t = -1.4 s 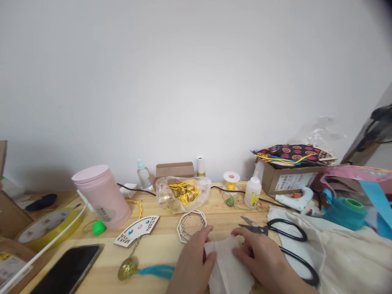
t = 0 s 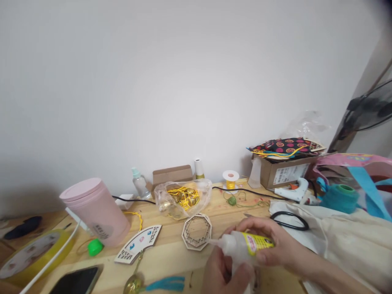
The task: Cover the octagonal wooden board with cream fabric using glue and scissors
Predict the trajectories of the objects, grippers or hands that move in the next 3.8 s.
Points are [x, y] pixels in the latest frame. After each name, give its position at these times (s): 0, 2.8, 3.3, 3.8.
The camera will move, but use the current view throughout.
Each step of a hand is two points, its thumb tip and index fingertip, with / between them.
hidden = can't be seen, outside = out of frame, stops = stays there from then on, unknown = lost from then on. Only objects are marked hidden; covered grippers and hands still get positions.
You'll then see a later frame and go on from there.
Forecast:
glue bottle with yellow label: [246, 246] [242, 216] [248, 214] [250, 207]
right hand: [260, 255]/[243, 231] [231, 221]/[236, 215] [237, 219]/[240, 213] [245, 204]/[242, 205]

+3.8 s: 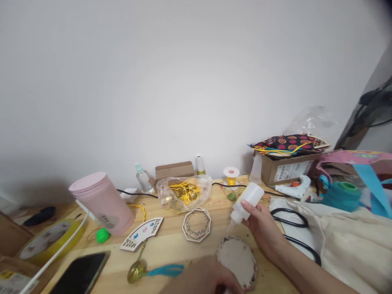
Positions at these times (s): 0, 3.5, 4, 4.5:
glue bottle with yellow label: [247, 203] [239, 210] stops
right hand: [243, 200]/[240, 201] [230, 221]/[231, 211] [232, 215]/[232, 208] [228, 220]/[230, 209]

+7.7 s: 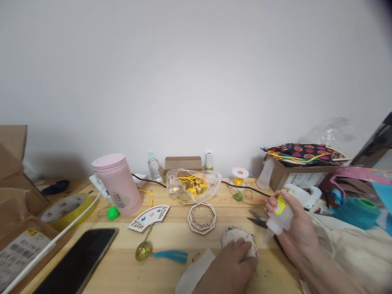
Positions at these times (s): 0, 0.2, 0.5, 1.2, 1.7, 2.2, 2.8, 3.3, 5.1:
glue bottle with yellow label: [282, 212] [280, 211] [267, 209] [259, 215] [261, 214] stops
left hand: [251, 274]/[258, 261] [251, 274]/[258, 266] [246, 265]/[255, 257] [242, 238]/[243, 247] [234, 230]/[237, 236] [234, 230]/[238, 231] [235, 234]/[239, 249] [233, 235]/[237, 250] [241, 240]/[243, 236]
right hand: [281, 190]/[280, 195] [277, 190]/[276, 196] [270, 194]/[262, 199] [264, 199]/[256, 203] [267, 201]/[261, 206] [269, 200]/[262, 206] stops

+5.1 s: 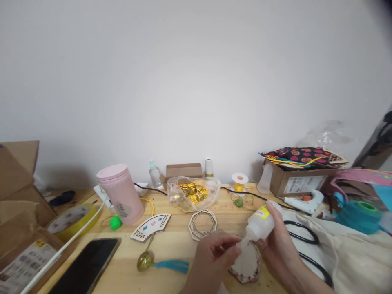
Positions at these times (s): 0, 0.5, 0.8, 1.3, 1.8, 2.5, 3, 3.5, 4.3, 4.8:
glue bottle with yellow label: [262, 222] [259, 221] [257, 223] [258, 223] [261, 220] [262, 220] [262, 221] [262, 223] [269, 201] [263, 202]
white tissue: [222, 290] [222, 290] [222, 290] [222, 290] [222, 290] [222, 290] [222, 290] outside [230, 260] hidden
left hand: [240, 247]/[243, 244] [228, 241]/[231, 252] [232, 239]/[235, 250] [234, 238]/[236, 249] [224, 227]/[225, 250] [215, 227]/[213, 238] unknown
right hand: [266, 205]/[262, 209] [262, 206]/[257, 212] [259, 206]/[255, 213] [259, 206]/[257, 212] [263, 204]/[260, 210] [262, 204]/[260, 213] [262, 204]/[261, 212] [263, 204]/[260, 212] [262, 201]/[262, 196] [263, 198]/[256, 198]

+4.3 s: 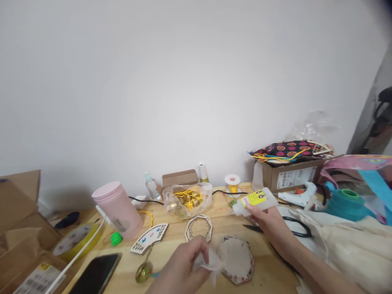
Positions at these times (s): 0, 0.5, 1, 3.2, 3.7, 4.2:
glue bottle with yellow label: [254, 202] [251, 203] [252, 207] [257, 208] [249, 205] [249, 209]
white tissue: [209, 264] hidden hidden [221, 267] hidden hidden
right hand: [246, 203]/[248, 197] [249, 198]/[245, 199] [250, 201]/[244, 203] [256, 200]/[252, 200] [242, 207]/[243, 204] [241, 212]/[244, 209]

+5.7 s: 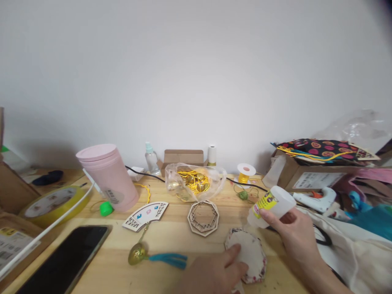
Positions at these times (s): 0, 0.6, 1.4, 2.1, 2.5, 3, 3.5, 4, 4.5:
glue bottle with yellow label: [271, 207] [272, 211] [268, 211] [272, 212] [273, 211] [273, 211] [279, 212] [268, 211] [262, 212]
right hand: [259, 208]/[261, 204] [257, 215]/[260, 208] [256, 215]/[259, 210] [258, 217]/[260, 210] [260, 215]/[261, 206] [263, 216]/[265, 210] [267, 216]/[267, 209] [255, 218]/[256, 213] [250, 216]/[252, 212]

